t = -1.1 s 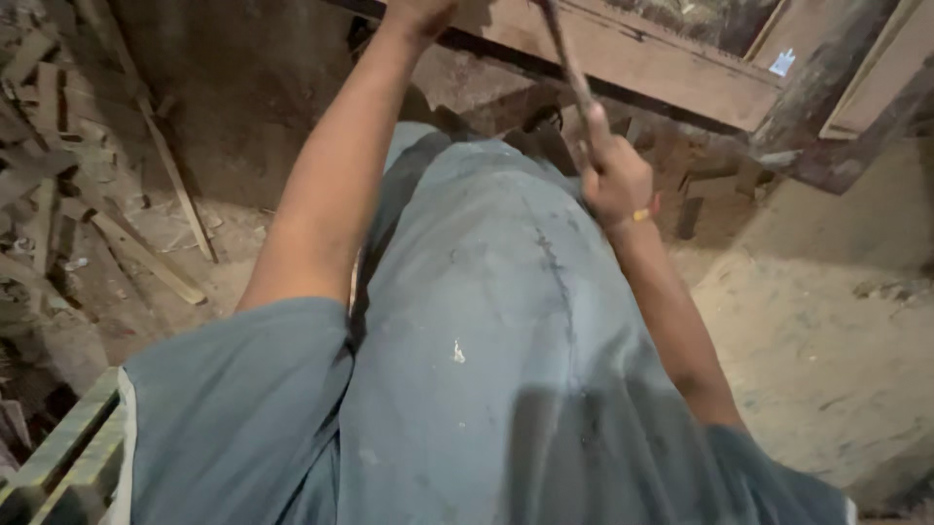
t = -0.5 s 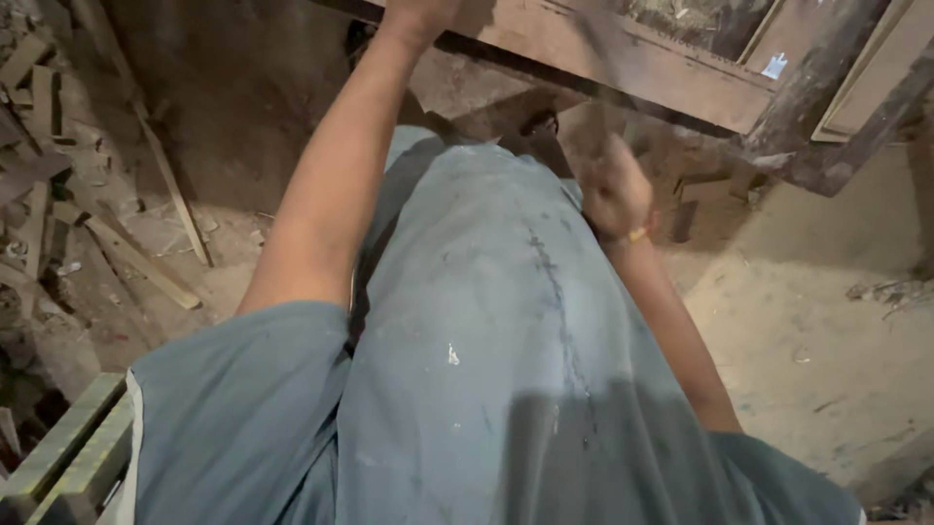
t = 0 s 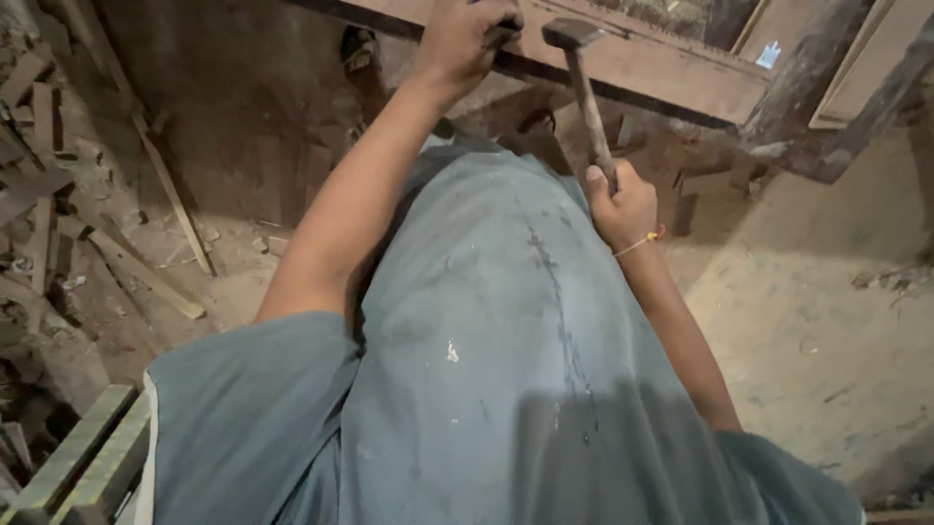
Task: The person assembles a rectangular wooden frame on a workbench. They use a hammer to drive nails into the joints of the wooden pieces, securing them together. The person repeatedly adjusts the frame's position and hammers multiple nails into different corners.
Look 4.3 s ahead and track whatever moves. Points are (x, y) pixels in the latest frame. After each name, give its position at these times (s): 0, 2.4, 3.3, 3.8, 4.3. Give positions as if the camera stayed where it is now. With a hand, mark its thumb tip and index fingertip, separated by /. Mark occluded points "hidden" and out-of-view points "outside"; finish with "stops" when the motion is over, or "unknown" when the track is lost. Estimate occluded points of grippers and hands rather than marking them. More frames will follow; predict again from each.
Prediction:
hammer with wooden handle: (587, 99) (584, 90) (483, 30) (507, 20) (497, 31)
left hand: (502, 26)/(505, 21) outside unknown
right hand: (591, 170)/(601, 169) (582, 157)/(597, 157) (549, 113)/(520, 53) (541, 101)/(528, 47) (532, 115)/(518, 59)

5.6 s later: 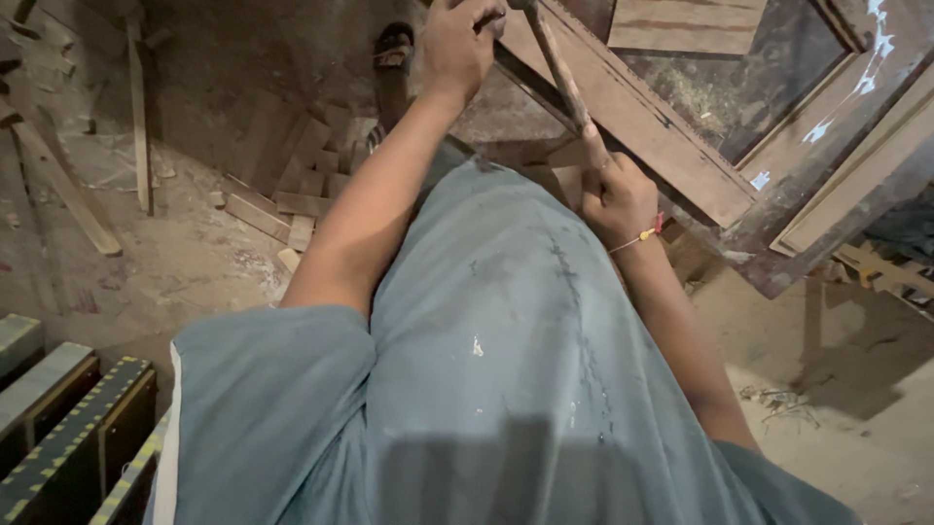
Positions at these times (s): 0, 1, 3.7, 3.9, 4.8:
hammer with wooden handle: (560, 73) (591, 78) (544, 27) (568, 97) (705, 154)
left hand: (497, 16)/(494, 6) (418, 42)/(422, 36) unknown
right hand: (593, 172)/(586, 124) (597, 173)/(610, 120) (558, 119)/(575, 80) (582, 169)/(594, 161) (683, 224)/(690, 220)

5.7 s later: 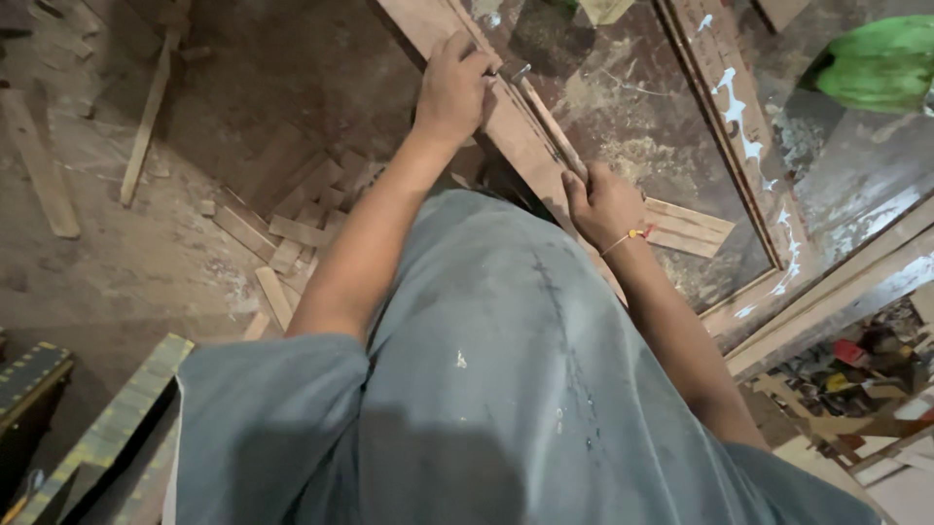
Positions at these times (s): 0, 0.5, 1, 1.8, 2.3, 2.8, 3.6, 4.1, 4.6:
hammer with wooden handle: (549, 125) (559, 127) (565, 117) (580, 114) (532, 74) (518, 58) (593, 65) (642, 155) (572, 156)
left hand: (486, 85)/(493, 62) (465, 69)/(480, 38) (456, 39)/(473, 20) (409, 31)/(409, 23) outside (432, 16)/outside (452, 62)/(402, 40) (444, 59)/(409, 43) (456, 31)/(422, 1)
right hand: (566, 176)/(586, 185) (569, 172)/(591, 179) (575, 164)/(591, 169) (577, 165)/(592, 171) (551, 144)/(570, 145) (538, 128)/(556, 124) (557, 138)/(560, 149) (540, 146)/(542, 141) (576, 217)/(594, 225)

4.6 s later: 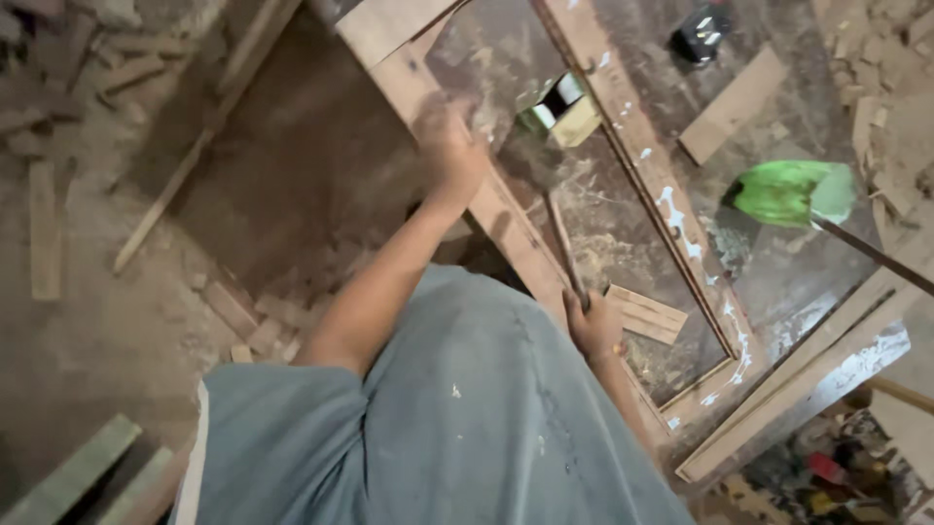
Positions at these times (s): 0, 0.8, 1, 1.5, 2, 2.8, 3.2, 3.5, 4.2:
hammer with wooden handle: (563, 241) (551, 257) (549, 256) (524, 220) (469, 147) (461, 139) (468, 142) (470, 151) (466, 153)
left hand: (488, 129)/(468, 106) (548, 65)/(552, 56) (521, 46)/(523, 45) (373, 84)/(372, 80) (372, 103)/(365, 88) (418, 104)/(415, 96) (385, 107)/(381, 88) (339, 124)/(338, 121) (345, 123)/(349, 117)
right hand: (565, 291)/(579, 303) (550, 305)/(561, 315) (550, 303)/(560, 316) (533, 265)/(547, 258) (503, 215)/(500, 178) (501, 216)/(490, 178) (507, 209)/(497, 173) (502, 211)/(493, 174) (504, 216)/(499, 188)

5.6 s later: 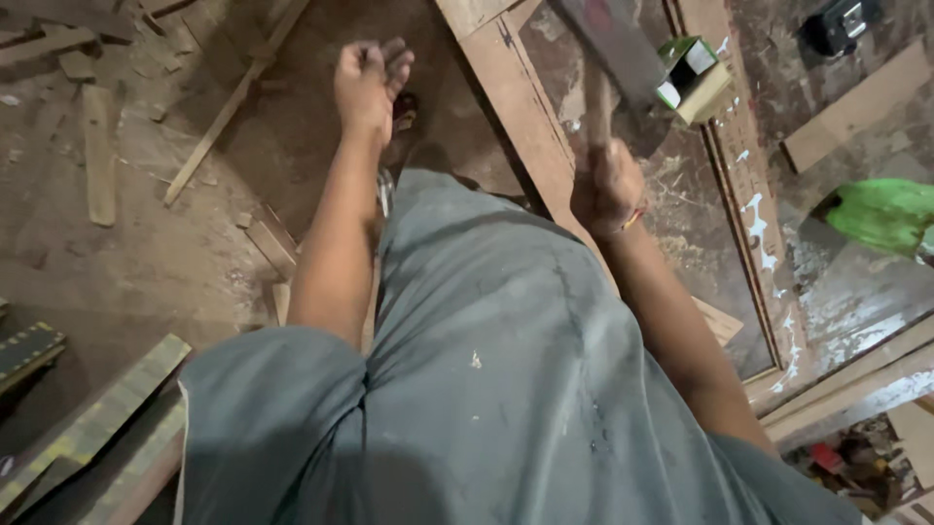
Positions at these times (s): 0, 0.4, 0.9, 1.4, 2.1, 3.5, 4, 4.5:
hammer with wooden handle: (600, 95) (647, 97) (602, 156) (581, 143) (583, 164) (592, 350) (558, 349) (546, 356)
left hand: (378, 50)/(379, 45) (397, 65)/(402, 52) (506, 81)/(506, 69) (542, 99)/(542, 88) (552, 154)/(541, 150) unknown
right hand: (576, 159)/(578, 127) (594, 139)/(588, 111) (607, 208)/(613, 213) (600, 204)/(613, 208) (590, 209)/(592, 208) (553, 367)/(535, 373) (522, 368)/(506, 370) (515, 375)/(499, 377)

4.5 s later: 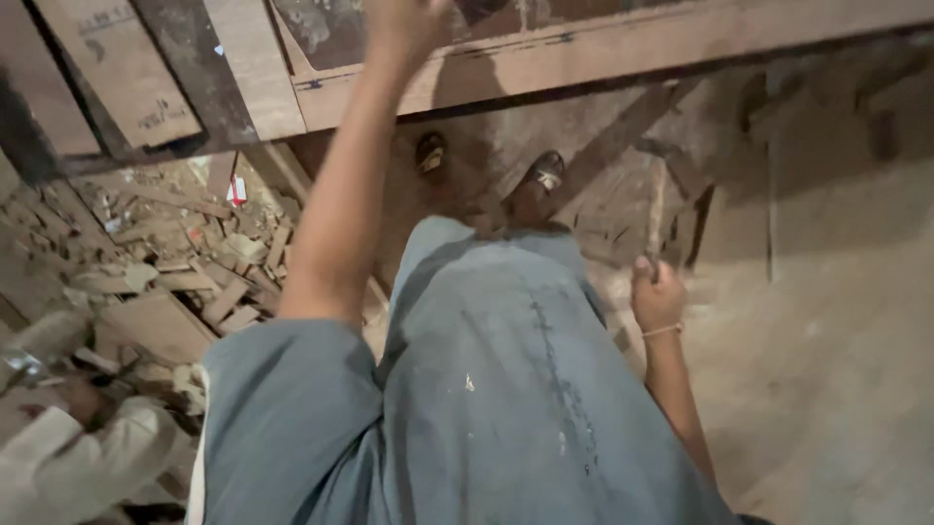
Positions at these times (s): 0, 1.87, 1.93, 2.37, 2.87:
hammer with wooden handle: (658, 207) (589, 210) (588, 205) (568, 168) (568, 167)
right hand: (636, 259)/(639, 270) (573, 264)/(572, 277) (573, 258)/(573, 269) (561, 233)/(567, 236) (563, 229)/(569, 231)

